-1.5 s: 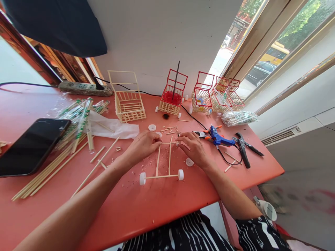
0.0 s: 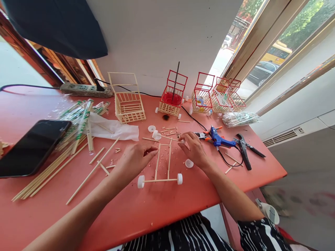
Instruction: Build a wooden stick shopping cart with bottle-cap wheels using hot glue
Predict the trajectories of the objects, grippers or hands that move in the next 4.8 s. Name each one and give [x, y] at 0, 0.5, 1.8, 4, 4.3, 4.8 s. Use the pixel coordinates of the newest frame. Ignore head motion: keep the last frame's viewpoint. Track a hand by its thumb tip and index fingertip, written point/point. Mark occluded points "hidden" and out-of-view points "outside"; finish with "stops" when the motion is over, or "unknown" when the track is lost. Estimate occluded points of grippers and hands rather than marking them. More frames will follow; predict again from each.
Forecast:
stick chassis frame with two bottle-cap wheels: [162, 167] [164, 168] [167, 152] [138, 175] stops
unpainted wooden stick cart basket: [128, 103] [128, 103] [128, 103] [124, 100] [136, 96] [203, 108]
stick axle with two small white wheels: [167, 139] [167, 142] [168, 148] stops
left hand: [156, 150]/[158, 152] [163, 154]/[162, 156] [150, 167]/[150, 163] [126, 169]/[126, 171] [129, 170]/[127, 173] [135, 141]/[139, 135]
right hand: [178, 143]/[177, 143] [178, 146]/[178, 145] [186, 136]/[185, 144] [131, 100]/[132, 107] [165, 110]/[163, 114] [220, 129]/[216, 128]

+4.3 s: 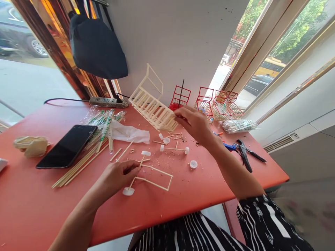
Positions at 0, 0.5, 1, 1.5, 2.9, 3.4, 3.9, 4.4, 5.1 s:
unpainted wooden stick cart basket: [153, 106] [204, 115] [209, 117] [209, 116] [222, 111] [223, 110] [223, 110] stops
stick axle with two small white wheels: [174, 149] [174, 149] [174, 149] [174, 149] hidden [135, 128] stops
white bottle cap: [161, 136] [161, 136] [160, 133] [163, 136] [143, 123] stops
bunch of short stick offcuts: [176, 136] [176, 136] [176, 136] [176, 136] [176, 136] [177, 138] [166, 144] [155, 145] [145, 145]
left hand: [142, 167]/[139, 172] [148, 142]/[150, 138] [161, 136]/[163, 135] [162, 137]/[165, 136] unknown
right hand: [174, 116]/[172, 119] [218, 131]/[215, 130] [220, 135]/[217, 134] [221, 134]/[217, 134] [228, 131]/[226, 133] [229, 132]/[227, 133] [227, 132]/[225, 133] stops

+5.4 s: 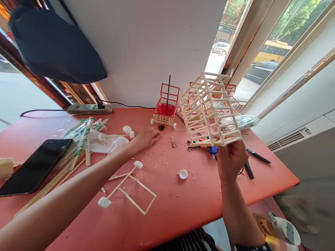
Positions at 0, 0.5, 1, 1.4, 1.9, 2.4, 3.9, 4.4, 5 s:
stick chassis frame with two bottle-cap wheels: [132, 190] [132, 190] [132, 190] [132, 190] [132, 190] [129, 190] [121, 189] stops
unpainted wooden stick cart basket: [209, 111] [214, 109] [212, 110] [209, 112] [208, 112] [211, 112] [153, 146] [161, 147] [164, 151]
left hand: [157, 137]/[159, 136] [173, 147]/[174, 147] [138, 151]/[134, 155] [159, 147]/[158, 150] [166, 149]/[169, 151] [145, 163]/[139, 167] [144, 141]/[142, 130] [157, 140]/[149, 129] [161, 144]/[153, 132]
right hand: [219, 137]/[217, 139] [222, 138]/[220, 139] [220, 138]/[219, 139] [218, 136]/[218, 138] [217, 138]/[217, 139] [217, 139]/[219, 140] [164, 169]/[161, 164] [182, 153]/[173, 148] [178, 146]/[175, 152]

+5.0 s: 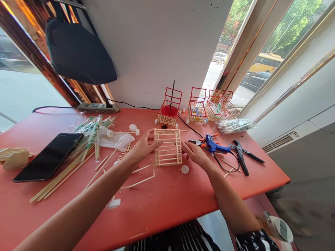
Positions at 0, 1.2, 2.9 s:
stick chassis frame with two bottle-cap wheels: [131, 179] [131, 179] [171, 133]
left hand: [165, 141]/[158, 131] [105, 181]/[104, 183] [168, 124]/[166, 130]
right hand: [180, 143]/[176, 149] [192, 135]/[188, 137] [178, 146]/[178, 151]

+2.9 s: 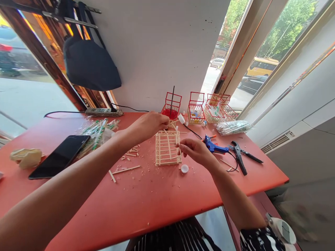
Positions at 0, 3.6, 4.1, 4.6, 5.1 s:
left hand: [168, 125]/[166, 131] [163, 122]/[163, 128] [161, 128]/[165, 129] stops
right hand: [177, 145]/[177, 150] [166, 160]/[164, 161] [166, 160]/[162, 160] stops

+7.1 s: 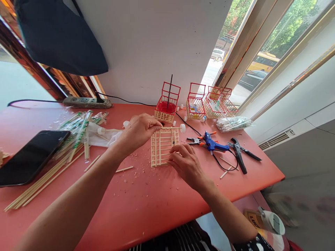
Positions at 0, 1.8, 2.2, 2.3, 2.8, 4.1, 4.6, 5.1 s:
stick chassis frame with two bottle-cap wheels: [166, 138] [166, 142] [166, 142] [166, 142] [166, 142] [165, 136] [129, 122] hidden
blue hot glue gun: [213, 144] [213, 144] [213, 144] [213, 144] [213, 144] [237, 131] [196, 140] [186, 141]
left hand: [161, 126]/[163, 130] [136, 162]/[145, 159] [134, 158]/[139, 155] [133, 159]/[138, 155] [130, 152]/[135, 147] [162, 125]/[161, 127] [131, 107]/[128, 102] unknown

